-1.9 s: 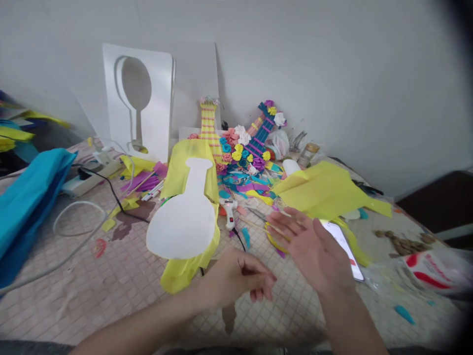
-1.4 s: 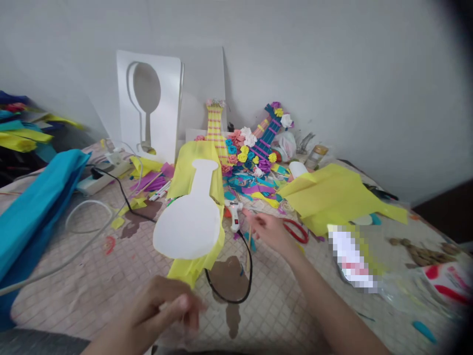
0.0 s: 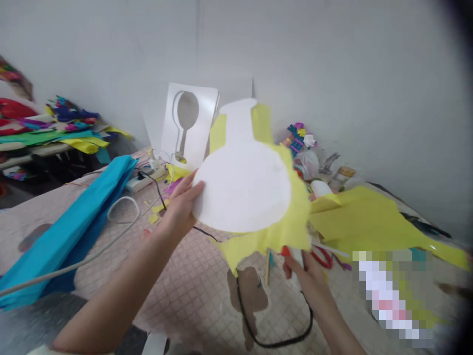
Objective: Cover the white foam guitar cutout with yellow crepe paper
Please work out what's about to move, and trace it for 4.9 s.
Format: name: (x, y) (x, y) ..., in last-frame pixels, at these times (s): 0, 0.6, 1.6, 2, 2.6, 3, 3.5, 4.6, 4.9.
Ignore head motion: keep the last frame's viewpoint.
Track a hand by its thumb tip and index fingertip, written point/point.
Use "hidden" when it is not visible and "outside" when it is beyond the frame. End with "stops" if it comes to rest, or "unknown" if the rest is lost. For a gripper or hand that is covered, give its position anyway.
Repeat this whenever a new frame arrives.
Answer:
white foam guitar cutout backed with yellow crepe paper: (242, 173) (307, 181) (248, 165) (249, 172) (239, 174) (221, 167) (204, 170) (225, 180) (226, 181)
white hot glue gun: (293, 262) (153, 229) (149, 217) stops
scissors with red and yellow handles: (316, 256) (316, 256) (316, 256) (316, 256) (302, 248) (306, 246) (271, 200) (288, 206) (287, 207)
left hand: (206, 183)/(203, 168) (255, 186)/(252, 167) (220, 181)/(216, 164) (252, 198)/(252, 181) (256, 205)/(247, 188) (244, 198)/(234, 183) (229, 197)/(216, 185) (244, 211)/(240, 205) (245, 215)/(239, 204)
right hand: (283, 253)/(285, 266) (158, 236)/(158, 223) (213, 232)/(216, 223) (300, 261)/(300, 247) (306, 258)/(304, 247) (310, 263)/(310, 252) (265, 218)/(267, 209) (280, 223)/(285, 220) (279, 223)/(286, 221)

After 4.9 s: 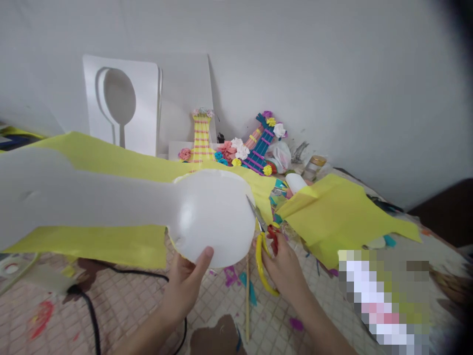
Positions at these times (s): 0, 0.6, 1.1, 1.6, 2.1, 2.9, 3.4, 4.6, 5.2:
white foam guitar cutout backed with yellow crepe paper: (169, 205) (170, 207) (170, 206) (168, 203) (169, 203) (170, 203) (177, 201) (187, 202) (191, 205)
scissors with red and yellow handles: (264, 235) (264, 233) (267, 231) (270, 230) (273, 230) (272, 229) (277, 229) stops
left hand: (208, 248)/(202, 227) (210, 247)/(200, 222) (207, 246)/(195, 222) (205, 244)/(197, 221) (206, 244)/(195, 219) (205, 243)/(199, 221) (206, 245)/(200, 223) (199, 241)/(192, 230) (198, 244)/(195, 225)
right hand: (256, 243)/(265, 235) (261, 242)/(266, 236) (264, 240)/(268, 240) (267, 237)/(273, 237) (268, 237)/(275, 238) (268, 237)/(275, 240) (272, 237)/(278, 235) (278, 238)/(286, 229) (277, 239)/(283, 231)

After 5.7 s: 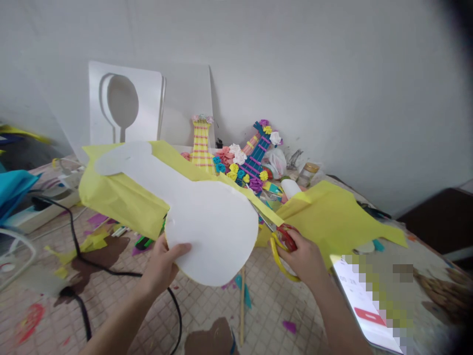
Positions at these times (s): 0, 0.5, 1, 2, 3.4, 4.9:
white foam guitar cutout backed with yellow crepe paper: (189, 207) (189, 205) (190, 206) (193, 208) (200, 212) (205, 217)
left hand: (193, 244)/(190, 229) (191, 243)/(187, 231) (193, 244)/(187, 233) (189, 249)/(188, 231) (189, 254)/(191, 232) (190, 258)/(191, 237)

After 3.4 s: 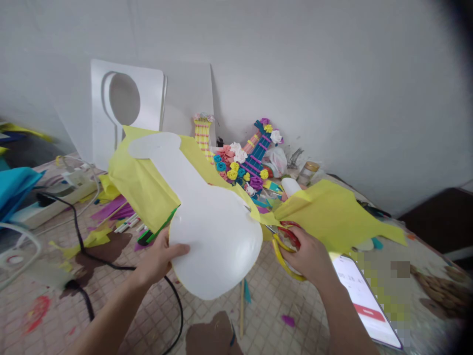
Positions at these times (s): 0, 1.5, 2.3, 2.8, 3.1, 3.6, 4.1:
white foam guitar cutout backed with yellow crepe paper: (201, 209) (206, 214) (208, 214) (209, 216) (210, 217) (209, 214) (214, 221)
left hand: (191, 249)/(192, 228) (191, 253)/(192, 233) (193, 259)/(198, 234) (193, 255)/(196, 228) (193, 258)/(199, 233) (193, 255)/(193, 233) (195, 262)/(203, 238)

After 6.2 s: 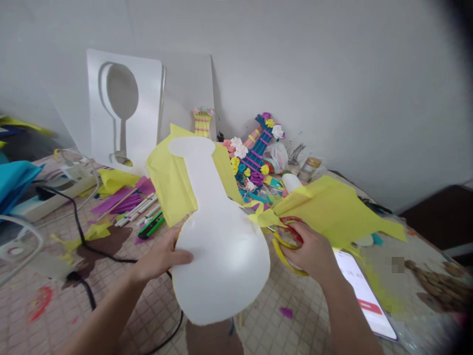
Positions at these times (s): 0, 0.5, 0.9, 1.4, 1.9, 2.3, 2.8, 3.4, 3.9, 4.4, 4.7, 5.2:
left hand: (195, 259)/(206, 233) (196, 261)/(205, 240) (195, 262)/(207, 238) (194, 266)/(210, 235) (195, 267)/(212, 238) (195, 267)/(213, 239) (197, 269)/(214, 240) (196, 266)/(211, 242) (196, 266)/(211, 244) stops

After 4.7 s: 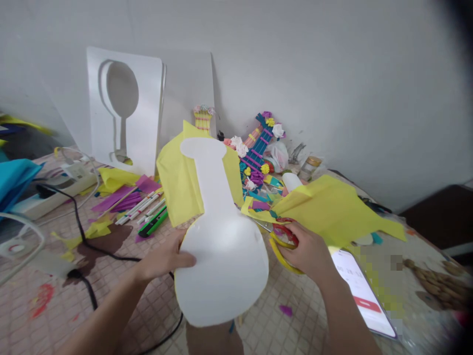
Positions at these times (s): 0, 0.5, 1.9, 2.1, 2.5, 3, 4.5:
white foam guitar cutout backed with yellow crepe paper: (220, 228) (221, 230) (205, 229) (209, 231) (209, 234) (206, 229) (206, 229)
scissors with red and yellow handles: (271, 230) (271, 230) (295, 216) (272, 236) (254, 240) hidden (282, 230)
yellow crepe paper offcut strip: hidden (258, 214) (259, 232) (257, 231) (264, 224) (240, 266) (205, 238)
left hand: (196, 262)/(209, 246) (197, 265)/(212, 245) (183, 219)/(184, 211) (193, 224)/(197, 219) (199, 230)/(206, 228) (243, 279)/(246, 253) (217, 247)/(218, 238)
right hand: (273, 240)/(280, 228) (272, 240)/(279, 231) (285, 224)/(282, 229) (263, 242)/(267, 236) (260, 248)/(263, 247) unknown

